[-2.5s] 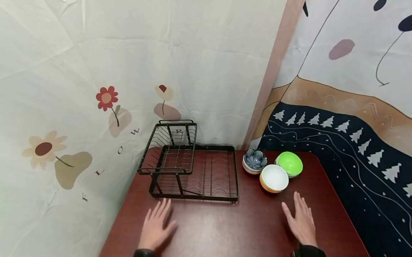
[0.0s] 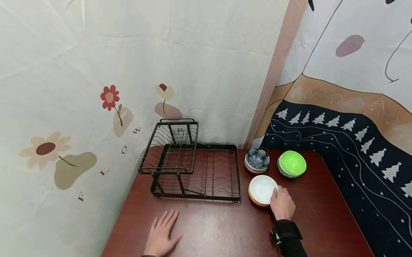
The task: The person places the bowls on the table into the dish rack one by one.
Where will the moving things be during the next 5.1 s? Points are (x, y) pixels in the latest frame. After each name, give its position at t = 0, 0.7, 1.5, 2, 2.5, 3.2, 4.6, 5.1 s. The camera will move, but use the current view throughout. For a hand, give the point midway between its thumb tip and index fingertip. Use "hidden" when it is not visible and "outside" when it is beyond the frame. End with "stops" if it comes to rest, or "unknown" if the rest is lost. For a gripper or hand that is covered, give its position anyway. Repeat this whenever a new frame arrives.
white bowl: (263, 189) (264, 186) (269, 180) (252, 180) (230, 186) (226, 181) (220, 169) (221, 165)
right hand: (280, 189) (282, 186) (287, 183) (269, 181) (244, 184) (248, 178) (287, 216) (287, 218)

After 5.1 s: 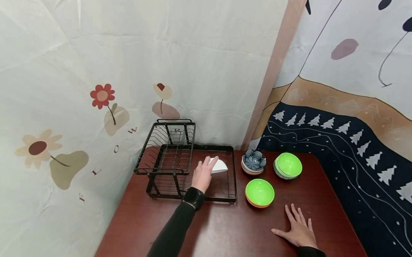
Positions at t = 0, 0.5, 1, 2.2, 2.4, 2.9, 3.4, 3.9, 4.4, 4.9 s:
white bowl: (218, 166) (212, 151) hidden (197, 153) (198, 154) (199, 154) (195, 153) stops
left hand: (213, 164) (210, 149) unknown

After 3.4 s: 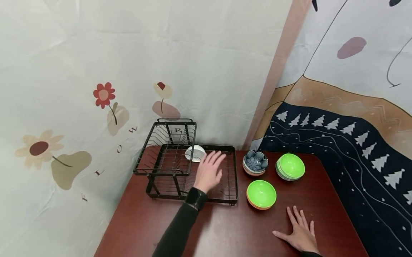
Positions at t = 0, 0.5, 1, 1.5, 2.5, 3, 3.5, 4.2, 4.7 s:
green bowl: (261, 193) (261, 193) (261, 193) (261, 193) (260, 193) (265, 190) (267, 185) (242, 185) (240, 186)
left hand: (223, 163) (214, 208) (188, 216) (186, 222) (186, 222) (186, 222) (186, 222) (188, 220) (226, 193)

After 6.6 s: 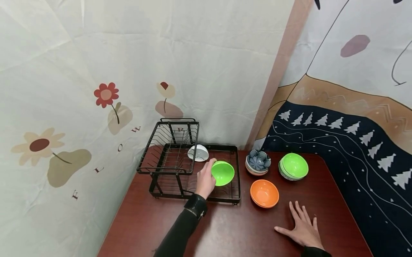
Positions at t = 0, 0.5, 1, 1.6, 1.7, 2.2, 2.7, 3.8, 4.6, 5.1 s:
green bowl: (222, 173) (217, 160) (209, 159) (201, 158) (200, 158) (201, 158) (197, 158) stops
left hand: (215, 170) (214, 156) unknown

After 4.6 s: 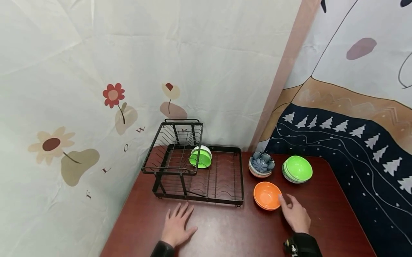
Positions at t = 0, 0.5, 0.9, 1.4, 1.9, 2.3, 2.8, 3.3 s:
orange bowl: (268, 195) (269, 195) (274, 192) (258, 190) (236, 190) (231, 192) (229, 190) (223, 181)
left hand: (196, 219) (196, 219) (196, 219) (203, 214) (221, 195) (226, 193) (223, 188) (216, 179)
right hand: (288, 196) (286, 197) (292, 196) (275, 192) (250, 188) (245, 190) (255, 186) (293, 199)

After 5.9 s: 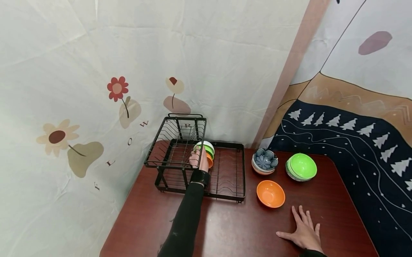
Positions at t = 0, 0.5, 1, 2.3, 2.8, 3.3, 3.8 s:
orange bowl: (271, 194) (271, 194) (271, 194) (271, 194) (271, 195) (277, 188) (258, 185)

